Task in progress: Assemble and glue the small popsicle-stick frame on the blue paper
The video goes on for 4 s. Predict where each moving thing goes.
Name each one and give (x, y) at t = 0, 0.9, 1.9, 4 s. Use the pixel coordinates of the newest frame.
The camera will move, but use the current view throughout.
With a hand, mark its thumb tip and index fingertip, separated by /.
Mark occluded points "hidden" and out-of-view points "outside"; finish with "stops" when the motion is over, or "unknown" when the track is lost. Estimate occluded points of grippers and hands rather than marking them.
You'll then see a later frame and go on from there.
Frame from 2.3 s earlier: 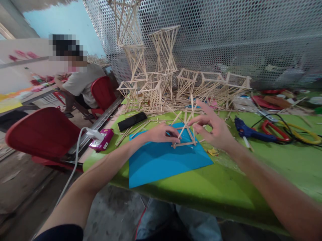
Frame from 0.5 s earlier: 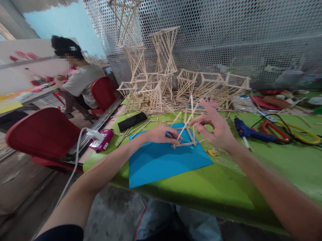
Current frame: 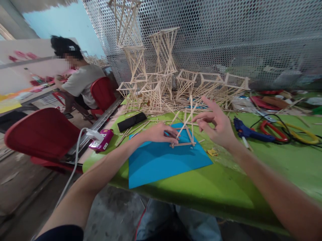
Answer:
square wooden stick frame: (192, 118) (192, 118) (192, 118) (231, 69)
long thin wooden stick: (187, 121) (182, 127) stops
left hand: (177, 144)/(180, 140) (173, 127)/(173, 105) (173, 132)/(178, 110) (169, 122)/(166, 101)
right hand: (198, 122)/(201, 97) (197, 122)/(195, 103) (203, 116)/(203, 99) (244, 88)/(240, 80)

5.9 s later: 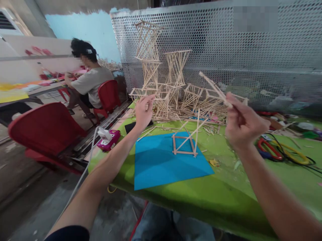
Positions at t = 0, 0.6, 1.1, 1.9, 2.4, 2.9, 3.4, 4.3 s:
square wooden stick frame: hidden (192, 113) (191, 115) (212, 125) (214, 130) stops
left hand: (152, 101)/(155, 97) (166, 114)/(171, 115) (160, 119)/(163, 122) (169, 115)/(169, 114) (176, 132)/(171, 133) (183, 151)/(175, 143) (181, 147)/(174, 142) (176, 134)/(171, 135)

